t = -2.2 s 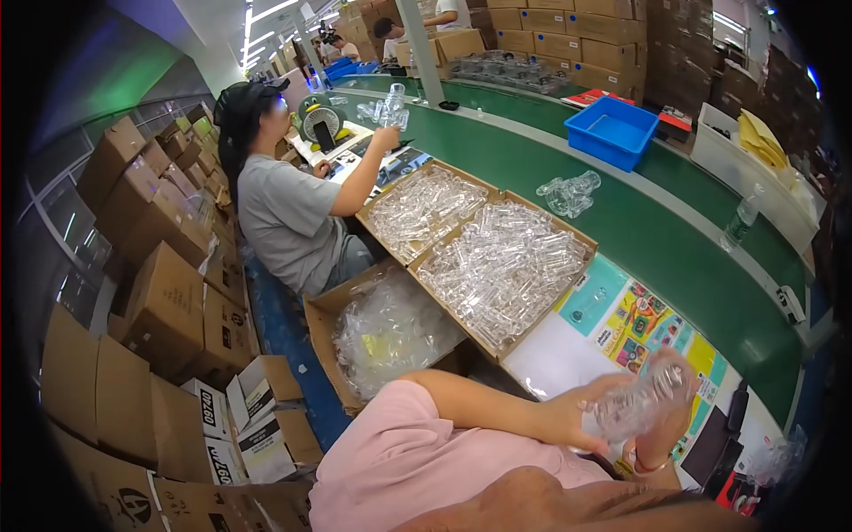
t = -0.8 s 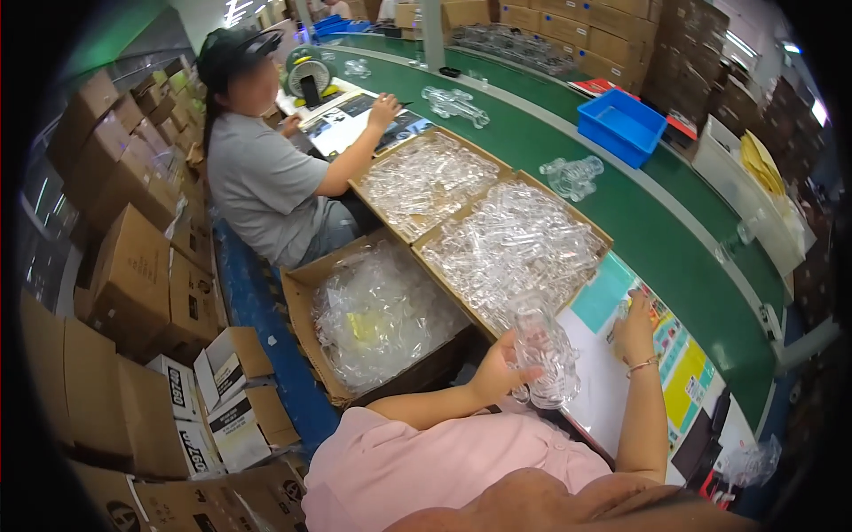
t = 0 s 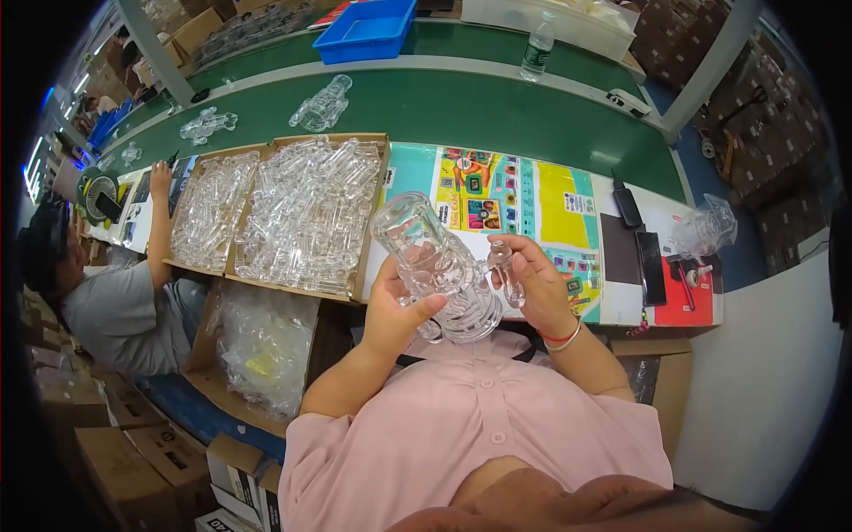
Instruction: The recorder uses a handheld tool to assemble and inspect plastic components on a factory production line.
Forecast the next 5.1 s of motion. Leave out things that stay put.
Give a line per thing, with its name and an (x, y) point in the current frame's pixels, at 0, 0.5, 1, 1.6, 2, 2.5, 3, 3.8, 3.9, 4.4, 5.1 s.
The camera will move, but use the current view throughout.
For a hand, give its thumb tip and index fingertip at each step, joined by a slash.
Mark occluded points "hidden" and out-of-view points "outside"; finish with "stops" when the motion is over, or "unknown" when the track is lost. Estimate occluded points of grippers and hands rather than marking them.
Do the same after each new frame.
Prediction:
clear plastic toy body: (437, 266) (444, 272) (500, 406) (468, 250) (497, 314) (492, 156) (471, 103) stops
left hand: (444, 297)/(423, 243) (451, 312)/(432, 250) (476, 403)/(500, 363) (468, 294)/(445, 231) (472, 321)/(477, 281) (449, 269)/(440, 232) (450, 272)/(449, 254) (462, 280)/(459, 255) stops
right hand: (519, 258)/(493, 239) (512, 294)/(502, 262) (546, 382)/(490, 362) (541, 256)/(531, 230) (511, 282)/(513, 257) (518, 178)/(508, 186) (522, 181)/(520, 179) (527, 308)/(521, 302) (524, 304)/(516, 298) stops

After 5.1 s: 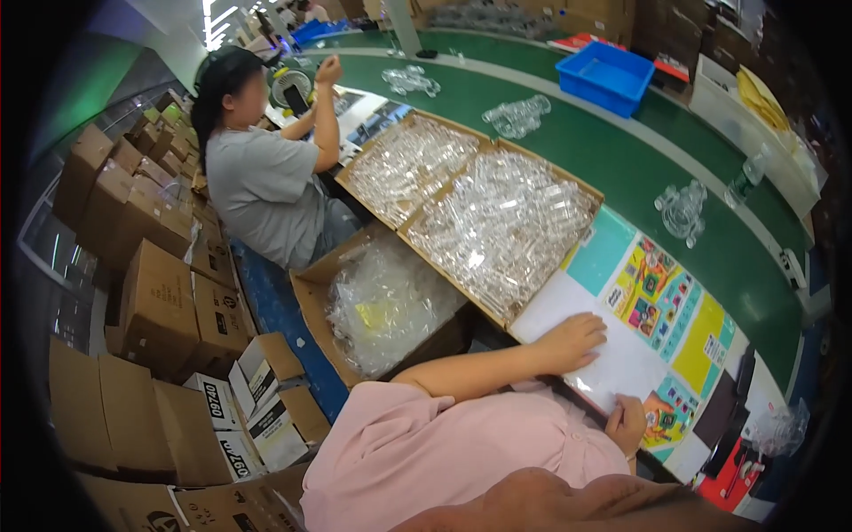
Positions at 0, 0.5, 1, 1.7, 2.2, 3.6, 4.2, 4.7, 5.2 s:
left hand: (594, 359)/(603, 343) (592, 357)/(602, 343) (595, 355)/(598, 347) (621, 357)/(632, 352) outside outside outside (590, 522)/outside (595, 483)/(602, 484)
right hand: (622, 410)/(620, 400) (618, 412)/(613, 404) (620, 409)/(617, 400) (620, 403)/(617, 395) outside (562, 381)/(579, 377) (631, 512)/(640, 503) outside outside

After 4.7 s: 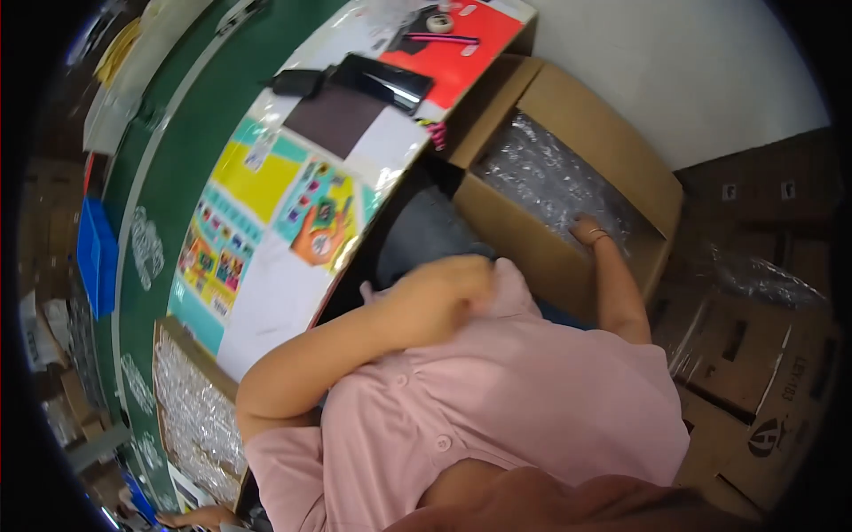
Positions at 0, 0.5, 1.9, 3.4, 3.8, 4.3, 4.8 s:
clear plastic toy body: hidden hidden hidden hidden (76, 197) (200, 217) (206, 212)
clear plastic toy body: hidden hidden hidden (125, 398) (151, 347) (117, 360) (131, 346)
clear plastic toy body: hidden hidden hidden (84, 366) (101, 328) (85, 359) (104, 351)
clear plastic toy body: hidden hidden hidden (48, 341) (78, 287) (86, 333) (92, 345)
clear plastic bag: hidden hidden (480, 171) hidden (48, 194) (173, 217) (130, 84)
clear plastic bag: hidden hidden hidden (99, 376) (100, 333) (83, 364) (99, 355)
left hand: (460, 304)/(472, 302) (439, 261)/(442, 247) (437, 232)/(420, 182) unknown
right hand: (572, 227)/(577, 218) (601, 258)/(619, 233) (355, 174)/(350, 172) unknown

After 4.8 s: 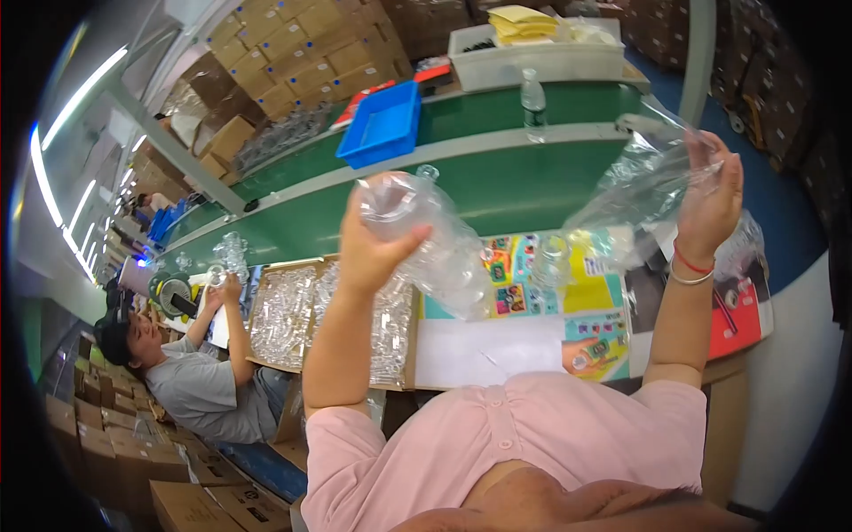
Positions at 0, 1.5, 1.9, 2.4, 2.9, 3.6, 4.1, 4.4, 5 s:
clear plastic toy body: (455, 279) (448, 334) (431, 338) (416, 335) (436, 348) stops
clear plastic toy body: (433, 250) (461, 289) stops
clear plastic toy body: (397, 213) (443, 254) (443, 254) (443, 255) (417, 187) (494, 199) (491, 223) (503, 245) (502, 244)
clear plastic bag: (642, 180) (589, 336) (569, 340) (530, 303) (525, 249) (579, 237) (555, 239) (577, 253) (464, 375)
clear plastic bag: (429, 247) (447, 280) (447, 280) (447, 280) (432, 261) (300, 320) (349, 369) (368, 382) (402, 404)
left hand: (428, 233)/(391, 171) (436, 335)/(424, 315) (370, 342)/(376, 321) (332, 307)/(341, 295) (429, 272)/(389, 201) (255, 315)/(267, 299) (312, 351)/(309, 336) (325, 366)/(329, 359) (482, 425)/(475, 383)
right hand: (735, 159)/(714, 143) (603, 308)/(593, 301) (570, 302)/(552, 284) (442, 265)/(444, 217) (430, 140)/(450, 95) (493, 183)/(503, 144) (485, 215)/(498, 182) (509, 238)/(512, 200) (445, 479)/(446, 455)

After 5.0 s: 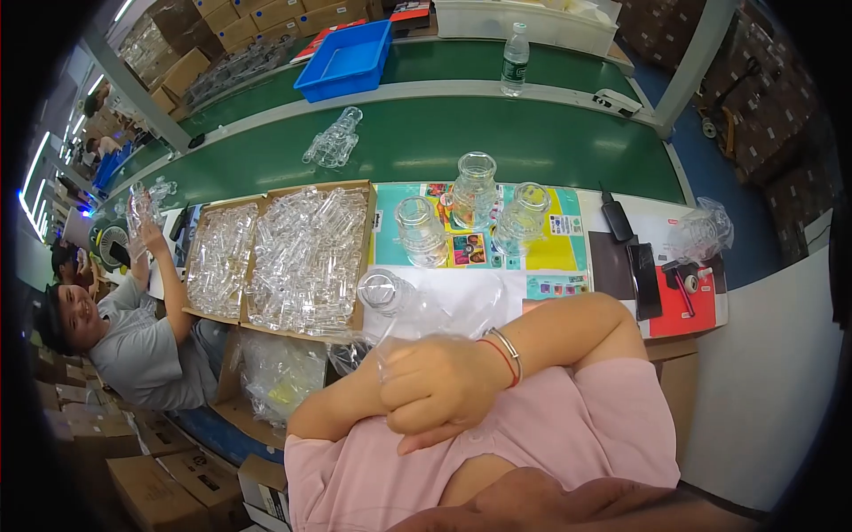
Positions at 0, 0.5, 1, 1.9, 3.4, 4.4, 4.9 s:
clear plastic bag: (433, 323) (193, 391) (306, 370) (326, 368) (315, 372) (283, 364) (283, 364)
clear plastic bag: (351, 356) (196, 395) (309, 379) (330, 374) (316, 379) (286, 373) (286, 373)
left hand: (446, 383)/(439, 334) (213, 382)/(199, 382) (340, 374)/(323, 377) (369, 377)/(355, 368) (359, 376)/(348, 372) (314, 353)/(311, 356) (394, 360)/(377, 343)
right hand: (413, 448)/(413, 419) (490, 317)/(477, 301) (518, 309)/(515, 291) unknown

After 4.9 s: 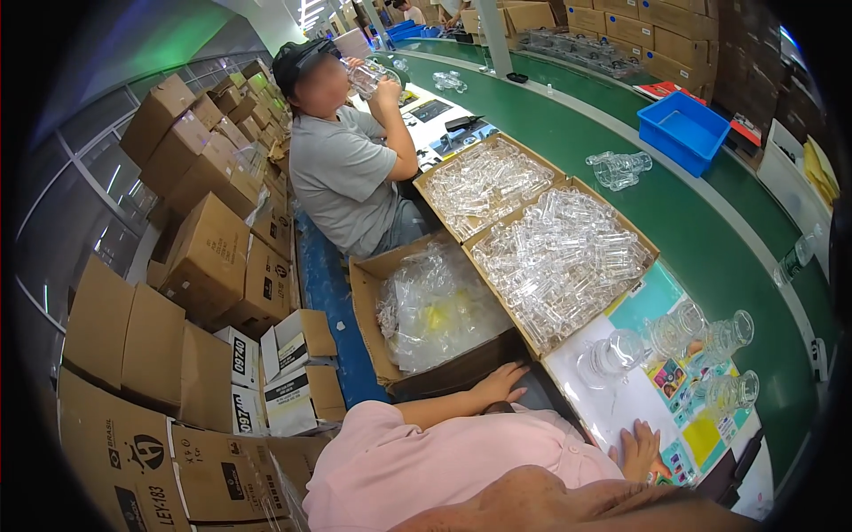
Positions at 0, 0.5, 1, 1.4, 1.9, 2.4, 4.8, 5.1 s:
left hand: (525, 391)/(528, 367) (525, 395)/(530, 370) (488, 509)/(576, 486) (277, 528)/outside (552, 511)/outside (552, 494)/outside (462, 194)/(462, 183) (537, 314)/(545, 284)
right hand: (615, 453)/(627, 434) (616, 452)/(628, 433) (619, 450)/(630, 436) (616, 451)/(627, 439) (618, 448)/(629, 435) (618, 450)/(629, 437) (639, 450)/(648, 442) (748, 458)/(754, 465)

